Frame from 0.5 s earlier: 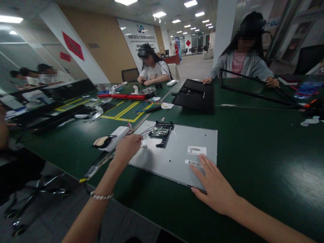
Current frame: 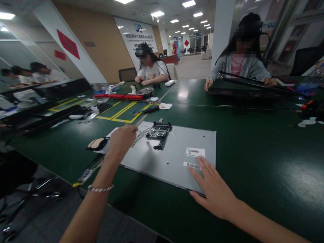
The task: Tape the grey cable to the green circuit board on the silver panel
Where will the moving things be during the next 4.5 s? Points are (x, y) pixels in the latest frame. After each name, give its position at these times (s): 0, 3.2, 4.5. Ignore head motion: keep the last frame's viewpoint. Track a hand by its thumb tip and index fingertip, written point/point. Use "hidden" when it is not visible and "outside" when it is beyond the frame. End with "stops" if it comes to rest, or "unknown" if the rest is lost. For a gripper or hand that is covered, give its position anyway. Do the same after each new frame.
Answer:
silver panel: (172, 154) (189, 167) (246, 177)
grey cable: (139, 136) (193, 174) (193, 174)
left hand: (135, 130)/(138, 130) (153, 128)/(151, 128) (194, 144)/(181, 149)
right hand: (191, 193)/(190, 167) (269, 153)/(259, 145) (283, 165)/(284, 153)

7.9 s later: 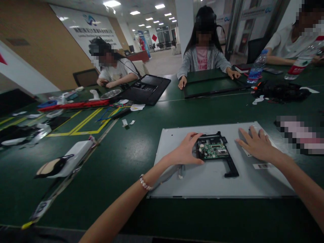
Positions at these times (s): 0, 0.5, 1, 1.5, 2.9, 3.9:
short piece of white tape: (132, 122) (132, 122) (132, 122) (132, 122) (137, 139) hidden
left hand: (203, 165)/(204, 134) (203, 168)/(203, 135) (203, 169)/(201, 135) (161, 128)/(159, 118) (139, 144)/(140, 139) (195, 132)/(196, 132)
right hand: (238, 140)/(241, 131) (237, 140)/(241, 131) (237, 142)/(241, 131) (231, 143)/(231, 132) stops

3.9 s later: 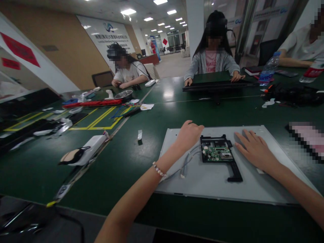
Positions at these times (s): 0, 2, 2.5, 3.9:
long strip of tape: (140, 136) (138, 136) (166, 128) (185, 157)
left hand: (200, 131)/(202, 132) (143, 134)/(143, 133) (167, 123)/(167, 124) (184, 152)/(187, 155)
right hand: (237, 145)/(236, 135) (237, 146)/(237, 136) (238, 143)/(236, 130) (194, 187)/(185, 168)

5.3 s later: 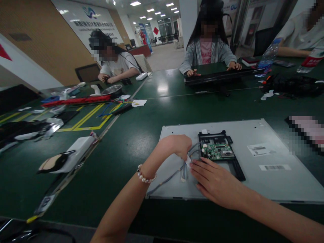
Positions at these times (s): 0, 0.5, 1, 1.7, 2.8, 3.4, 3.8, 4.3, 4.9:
silver panel: (224, 159) (224, 159) (224, 159) (224, 159) (190, 162) (173, 160) (161, 156) (152, 155) (147, 153)
long strip of tape: (189, 162) (189, 163) (191, 166) (193, 169) (107, 153) stops
left hand: (185, 160)/(185, 156) (185, 159)/(181, 162) (188, 163)/(181, 160) (195, 163)/(189, 155) (262, 202)/(251, 165) (245, 192)/(235, 164) (219, 182)/(217, 159) (201, 180)/(203, 158) (185, 172)/(189, 156)
right hand: (196, 187)/(190, 172) (198, 187)/(191, 176) (201, 191)/(194, 181) (274, 137)/(277, 142) (241, 148)/(236, 138) (229, 154)/(221, 145) (220, 169)/(211, 152) (202, 193)/(190, 164) (187, 189)/(174, 162)

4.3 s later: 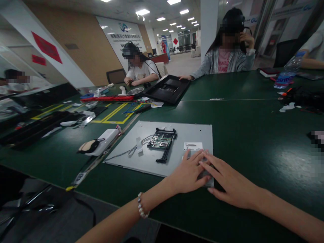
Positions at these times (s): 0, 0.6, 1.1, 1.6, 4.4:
green circuit board in black bracket: (161, 140) (161, 140) (158, 135) (153, 128) (215, 137)
long strip of tape: (139, 145) (139, 145) (139, 145) (139, 145) (145, 118)
left hand: (211, 179)/(214, 159) (195, 170)/(201, 156) (166, 145)/(165, 135) (162, 132)/(161, 127) (140, 122)/(138, 118)
right hand: (211, 191)/(201, 163) (197, 185)/(186, 159) unknown

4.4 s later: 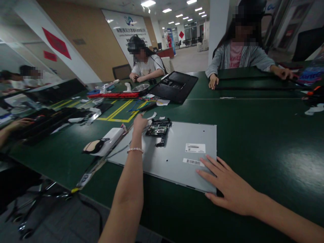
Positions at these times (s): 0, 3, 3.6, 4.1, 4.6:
silver panel: (170, 151) (262, 173) (269, 175) (272, 176) (272, 176)
green circuit board in black bracket: (158, 129) (158, 129) (158, 129) (158, 129) (225, 140)
left hand: (146, 120)/(143, 116) (196, 147)/(180, 148) (197, 148)/(183, 150) (214, 137)/(206, 125) (225, 156)/(219, 126)

